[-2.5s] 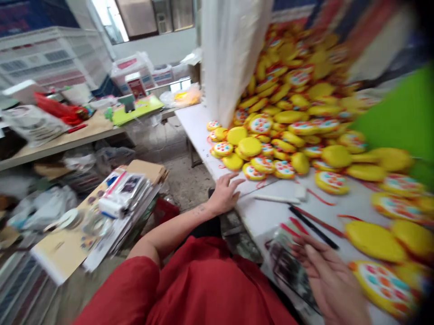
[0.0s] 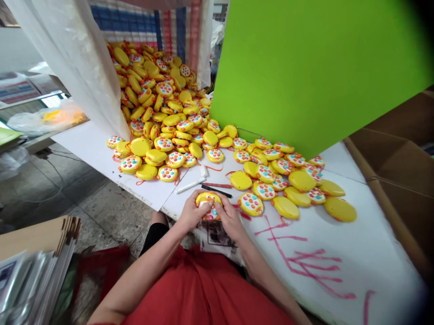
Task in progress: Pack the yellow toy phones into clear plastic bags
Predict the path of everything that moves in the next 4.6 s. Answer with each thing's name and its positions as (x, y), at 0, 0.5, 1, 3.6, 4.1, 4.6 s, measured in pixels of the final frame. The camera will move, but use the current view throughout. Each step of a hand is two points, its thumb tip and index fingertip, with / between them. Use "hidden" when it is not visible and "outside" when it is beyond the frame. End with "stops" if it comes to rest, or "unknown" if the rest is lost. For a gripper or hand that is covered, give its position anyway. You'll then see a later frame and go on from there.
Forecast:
yellow toy phone: (209, 206) (209, 206) (247, 181) hidden hidden hidden
yellow toy phone: hidden hidden hidden hidden (111, 186) (230, 199)
left hand: (214, 203)/(210, 195) (214, 215)/(210, 190) (196, 189)/(196, 179) (115, 176)/(111, 175) (106, 175)/(108, 174) (217, 195)/(214, 197)
right hand: (217, 202)/(212, 192) (218, 203)/(213, 191) (258, 184)/(257, 178) (256, 175)/(255, 174) (218, 193)/(214, 188) (247, 197)/(224, 195)

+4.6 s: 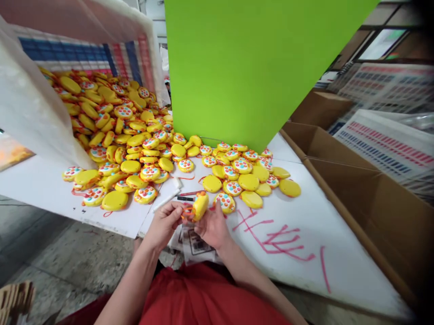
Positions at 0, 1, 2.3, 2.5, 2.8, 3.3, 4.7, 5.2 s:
yellow toy phone: (199, 207) (194, 216) (194, 220) (194, 221) (194, 220) (209, 201) hidden hidden
yellow toy phone: (146, 195) (146, 195) (146, 195) (146, 195) (146, 195) (146, 195) (188, 218) (201, 205)
left hand: (183, 207)/(183, 209) (190, 214)/(188, 202) (194, 220)/(186, 202) (188, 215)/(187, 203) (189, 217)/(187, 203) (178, 209)/(171, 193) (187, 214)/(185, 200) (187, 216)/(176, 192)
right hand: (214, 201)/(195, 204) (202, 213)/(198, 202) (205, 212)/(196, 206) unknown

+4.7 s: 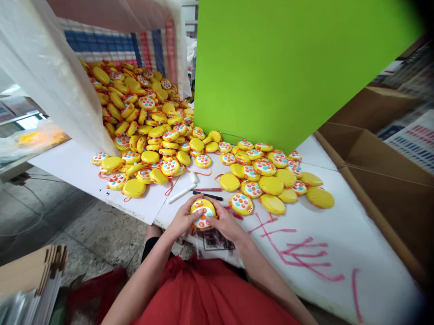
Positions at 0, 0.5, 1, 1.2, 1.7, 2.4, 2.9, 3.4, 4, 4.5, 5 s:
yellow toy phone: (203, 213) (218, 202) (246, 191) (258, 187) (285, 176) stops
yellow toy phone: (158, 177) (158, 177) (160, 174) (160, 176) (165, 182) (194, 202) (201, 209) (203, 209) (252, 191) stops
yellow toy phone: (170, 167) (170, 167) (170, 167) (170, 167) (170, 167) (170, 167) (170, 167) (170, 167) (198, 180) (208, 178) (214, 200)
left hand: (204, 210)/(202, 195) (203, 211)/(194, 186) (164, 180)/(151, 169) (166, 183)/(152, 171) (171, 190)/(158, 176) (184, 195)/(192, 193) (200, 206)/(197, 191) (205, 210)/(193, 191) (204, 191)/(197, 173) (214, 188)/(201, 170) (214, 211)/(205, 189)
right hand: (206, 217)/(204, 197) (229, 197)/(226, 190) (263, 179)/(274, 167) (263, 177)/(274, 166) (219, 196)/(216, 187) (201, 212)/(199, 196) (204, 206)/(203, 199) (214, 202)/(205, 194) (257, 192)/(259, 186) (237, 199)/(236, 189) (219, 205)/(214, 194)

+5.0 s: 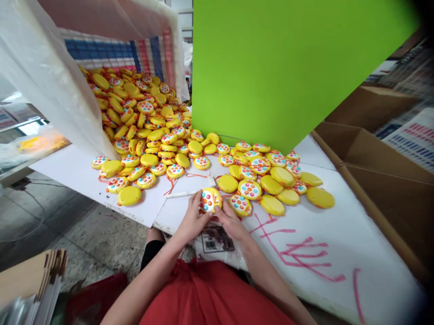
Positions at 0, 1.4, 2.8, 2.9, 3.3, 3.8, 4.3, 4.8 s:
yellow toy phone: (210, 200) (218, 210) (328, 237) stops
yellow toy phone: (129, 196) (129, 196) (205, 210) (205, 212) (207, 212) (217, 212) (308, 205) (305, 218)
yellow toy phone: (175, 171) (175, 171) (175, 171) (175, 171) (175, 171) (175, 171) (177, 170) (217, 203)
left hand: (211, 212)/(202, 190) (217, 216)/(209, 194) (204, 209)/(202, 197) (207, 212)/(203, 198) (212, 226)/(202, 196) (213, 206)/(213, 196) (180, 176)/(179, 169) (208, 212)/(216, 205)
right hand: (216, 206)/(212, 195) (223, 206)/(215, 197) (213, 206)/(209, 198) (214, 207)/(210, 198) (210, 211)/(209, 201) (222, 209)/(221, 198) (285, 201)/(298, 195) (227, 196)/(216, 195)

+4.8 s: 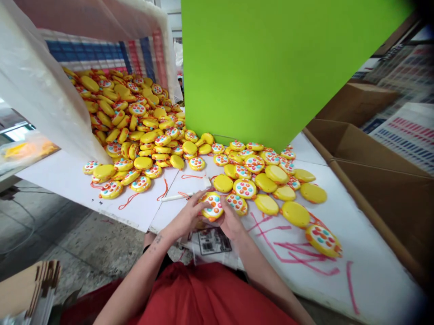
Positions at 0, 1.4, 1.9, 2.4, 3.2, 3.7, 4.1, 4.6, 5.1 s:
yellow toy phone: (212, 206) (274, 189) (295, 215) stops
yellow toy phone: (141, 184) (144, 185) (153, 181) (208, 210) (210, 214) (221, 204) (263, 189) (272, 190) (272, 190)
yellow toy phone: (111, 190) (111, 190) (111, 190) (111, 190) (111, 190) (111, 190) (109, 190) (143, 197) (204, 222)
left hand: (204, 215)/(212, 207) (154, 188)/(148, 178) (146, 183)/(146, 179) (200, 205)/(201, 198) (216, 228)/(201, 194) (179, 200)/(176, 188) (123, 190)/(104, 186) (154, 201)/(137, 192) (202, 222)/(198, 204)
right hand: (222, 197)/(211, 197) (281, 196)/(273, 192) (227, 205)/(223, 198) (212, 209)/(208, 201) (225, 208)/(213, 198) (230, 201)/(232, 190) (255, 195)/(272, 182) (201, 216)/(197, 208) (210, 214)/(204, 205)

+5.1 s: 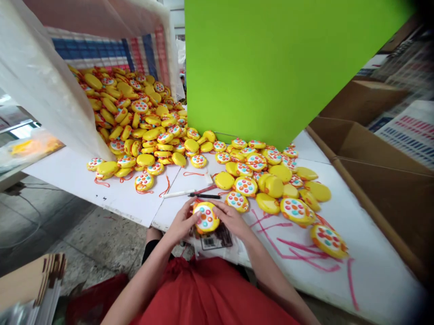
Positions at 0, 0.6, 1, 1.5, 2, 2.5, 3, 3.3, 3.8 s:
yellow toy phone: (205, 217) (203, 216) (202, 215) (205, 216) (262, 180) (275, 189) stops
yellow toy phone: (144, 181) (144, 181) (144, 181) (144, 181) (150, 179) (149, 182) (197, 199) (201, 200) (199, 207)
left hand: (204, 217)/(200, 200) (210, 226)/(199, 198) (197, 213)/(195, 198) (213, 231)/(199, 199) (163, 185)/(152, 174) (153, 186)/(145, 179) (204, 216)/(191, 193) (193, 204)/(194, 194) (207, 214)/(196, 192)
right hand: (211, 209)/(206, 201) (213, 208)/(205, 200) (206, 219)/(206, 196) (209, 213)/(205, 202) (264, 187)/(269, 180) (224, 201)/(220, 197) (209, 207)/(210, 191) (211, 208)/(213, 192) (210, 211)/(208, 200)

